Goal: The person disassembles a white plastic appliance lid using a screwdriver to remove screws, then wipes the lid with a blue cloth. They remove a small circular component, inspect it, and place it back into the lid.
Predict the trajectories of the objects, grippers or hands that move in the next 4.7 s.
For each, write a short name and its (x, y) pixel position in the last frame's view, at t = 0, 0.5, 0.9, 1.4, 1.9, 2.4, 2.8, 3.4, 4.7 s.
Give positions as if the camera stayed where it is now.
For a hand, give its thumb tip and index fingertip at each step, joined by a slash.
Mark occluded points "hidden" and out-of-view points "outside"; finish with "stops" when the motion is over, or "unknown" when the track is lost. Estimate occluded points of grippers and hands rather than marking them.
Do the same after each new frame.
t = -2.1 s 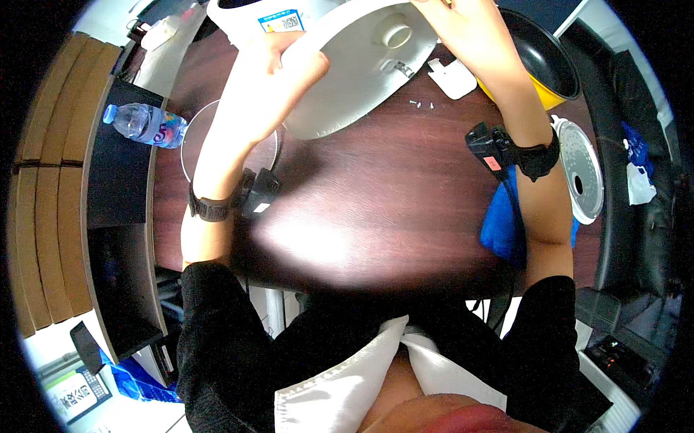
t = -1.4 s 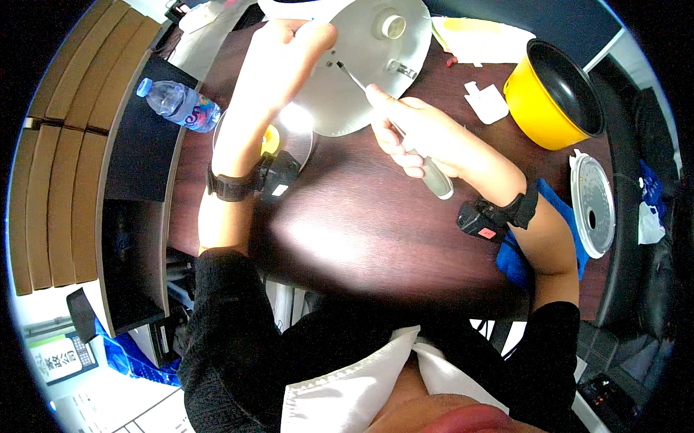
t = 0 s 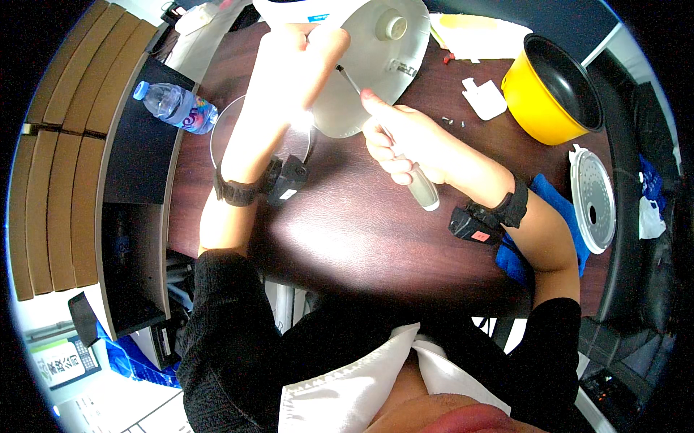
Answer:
white plastic appliance lid: (365, 65) (369, 69) (364, 66) (370, 69) (367, 67) (367, 67) (372, 68) (370, 67) (382, 66)
grey-handled screwdriver: (391, 139) (434, 90) (404, 130) (418, 105) (413, 128) (408, 131) (416, 110) (412, 123) (406, 106)
left hand: (342, 38)/(325, 56) (347, 41)/(333, 55) (341, 47)/(324, 52) (339, 48)/(333, 52) (340, 45)/(324, 54) (340, 43)/(324, 47) (338, 42)/(325, 55) (335, 43)/(322, 50) (353, 52)/(340, 62)
right hand: (365, 95)/(392, 143) (386, 88)/(421, 98) (368, 90)/(412, 136) (378, 96)/(412, 114) (369, 86)/(418, 131) (366, 93)/(412, 136) (371, 98)/(404, 119) (366, 90)/(416, 134) (363, 102)/(381, 87)

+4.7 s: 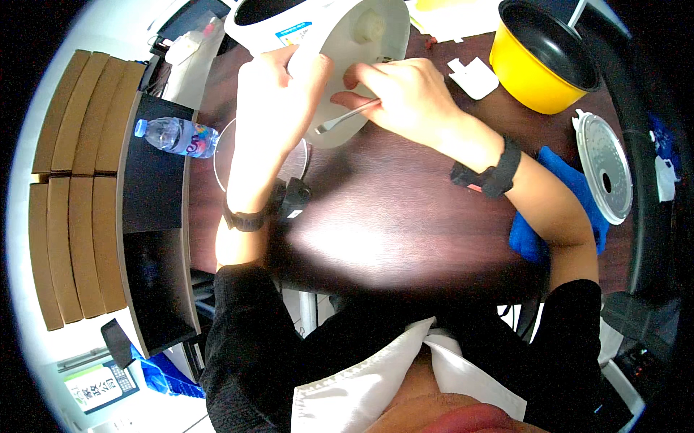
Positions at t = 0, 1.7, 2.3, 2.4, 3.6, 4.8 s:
white plastic appliance lid: (349, 67) (355, 61) (354, 59) (352, 58) (325, 134) (319, 137)
grey-handled screwdriver: (385, 101) (358, 104) (359, 99) (358, 99) (490, 100) (462, 96)
blue cloth: (547, 210) (547, 210) (547, 210) (547, 210) (547, 210) (536, 220)
left hand: (317, 60)/(310, 72) (323, 54)/(319, 69) (321, 50)/(318, 66) (318, 51)/(314, 67) (254, 130)/(270, 127) (250, 133)/(270, 133)
right hand: (341, 106)/(357, 87) (331, 103)/(334, 79) (332, 103)/(338, 79) (332, 102)/(338, 79) (474, 97)/(476, 97) (548, 191)/(566, 160)

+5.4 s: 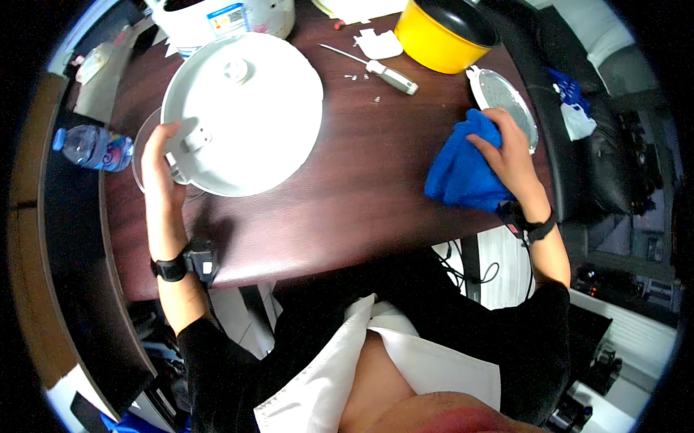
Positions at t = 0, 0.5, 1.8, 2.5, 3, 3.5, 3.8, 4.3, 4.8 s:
white plastic appliance lid: (243, 114) (260, 113) (269, 82) (239, 73) (240, 88) (246, 95) (244, 90) (243, 84) (235, 76)
blue cloth: (472, 166) (394, 150) (294, 151) (278, 144) (285, 116) (280, 122) (293, 107) (263, 146) (262, 142)
left hand: (170, 124)/(184, 118) (200, 112)/(219, 90) (190, 83)/(189, 49) (149, 70)/(156, 37) (174, 66)/(173, 36) (189, 67)/(189, 39) (195, 52)/(197, 27) (214, 24)/(223, 9) (212, 28)/(220, 12)
right hand: (474, 137)/(483, 116) (399, 121)/(414, 80) (250, 178)/(233, 152) (281, 169)/(263, 108) (286, 124)/(277, 70) (285, 132)/(280, 94) (291, 115)/(279, 90) (272, 149)/(256, 130) (249, 153)/(223, 118)

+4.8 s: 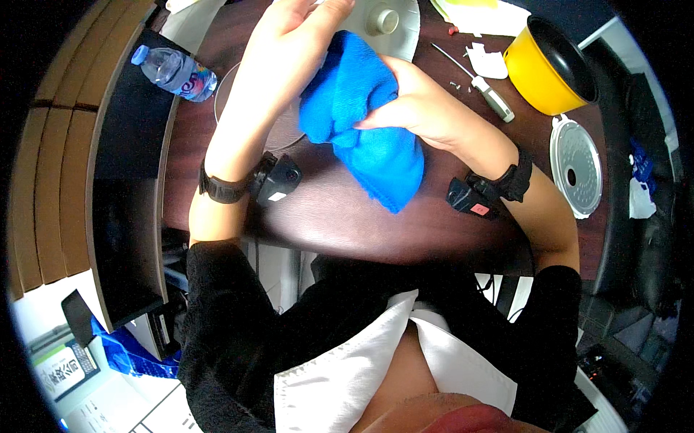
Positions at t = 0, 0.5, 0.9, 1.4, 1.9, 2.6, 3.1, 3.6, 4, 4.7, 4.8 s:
white plastic appliance lid: (358, 49) (346, 49) (342, 59) (352, 67) (353, 69) (352, 68) (356, 72) (361, 75) (371, 78) (368, 75) (367, 73)
blue cloth: (360, 119) (365, 134) (464, 117) (492, 202) (515, 229) (507, 220) (506, 214) (436, 180) (429, 165) (414, 173) (415, 178)
left hand: outside outside outside outside outside outside (363, 5)/outside (342, 36)/outside (352, 46)/outside (347, 33)/outside (345, 33)/outside
right hand: (350, 126)/(331, 83) (376, 139)/(350, 109) (494, 128)/(469, 59) (506, 185)/(492, 151) (538, 210)/(539, 178) (474, 234)/(494, 182) (497, 189)/(504, 168) (412, 129)/(423, 114) (390, 126)/(393, 116) (377, 142)/(378, 133) (376, 146)/(379, 137)

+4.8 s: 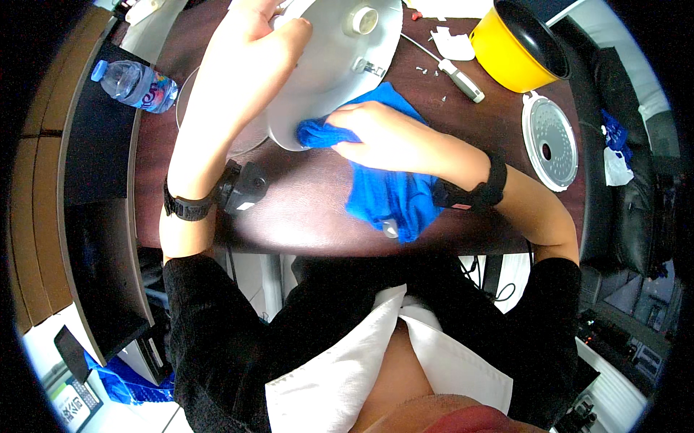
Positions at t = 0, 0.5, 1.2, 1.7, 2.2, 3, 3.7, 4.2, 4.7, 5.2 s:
white plastic appliance lid: (331, 63) (336, 65) (320, 61) (336, 88) (332, 87) (324, 90) (326, 88) (341, 85) (337, 87) (327, 89)
blue cloth: (388, 168) (376, 167) (401, 150) (506, 172) (520, 216) (516, 214) (511, 214) (547, 244) (657, 273) (572, 288)
left hand: (305, 23)/outside (313, 29)/outside (300, 24)/outside (303, 38)/(334, 9) (283, 26)/(305, 4) (276, 26)/(285, 5) (279, 26)/(291, 7) (297, 23)/outside (292, 26)/(315, 5) (280, 23)/(289, 2)
right hand: (344, 139)/(347, 130) (330, 132)/(337, 128) (390, 94)/(364, 87) (543, 127)/(505, 117) (546, 191)/(544, 177) (550, 179)/(552, 196) (541, 243)/(515, 261) (581, 267)/(575, 254) (650, 277)/(659, 275) (586, 304)/(589, 305)

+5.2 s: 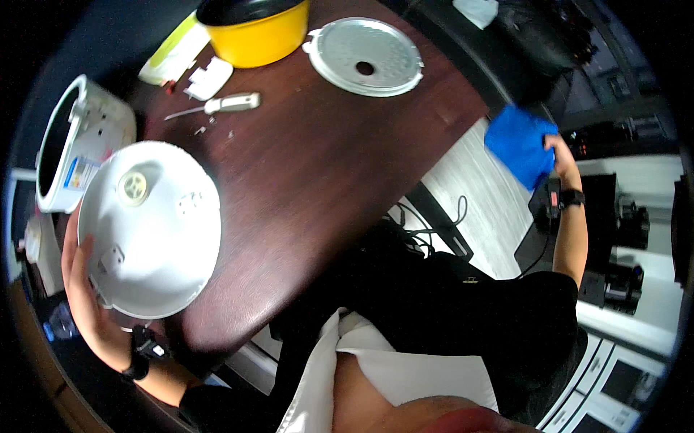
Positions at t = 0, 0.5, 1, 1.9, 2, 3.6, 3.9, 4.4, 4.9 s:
white plastic appliance lid: (150, 229) (150, 230) (147, 232) (151, 232) (151, 230) (150, 229) (148, 236) (135, 223) (147, 259)
blue cloth: (522, 145) (505, 112) (636, 122) (540, 106) (535, 120) (418, 144) (415, 138) (418, 139) (327, 111)
left hand: (85, 236)/(82, 204) (86, 244)/(86, 207) (84, 246)/(82, 208) (82, 240)/(85, 209) (81, 239)/(85, 208) (80, 236)/(81, 208) (85, 245)/(83, 212) (98, 243)/(77, 199) (89, 266)/(82, 232)
right hand: (547, 146)/(551, 145) (557, 107)/(550, 95) (618, 127)/(621, 111) (585, 103)/(567, 85) (583, 101)/(562, 79) (403, 94)/(419, 101) (422, 88)/(425, 84) (423, 113)/(415, 100) (330, 44)/(325, 36)

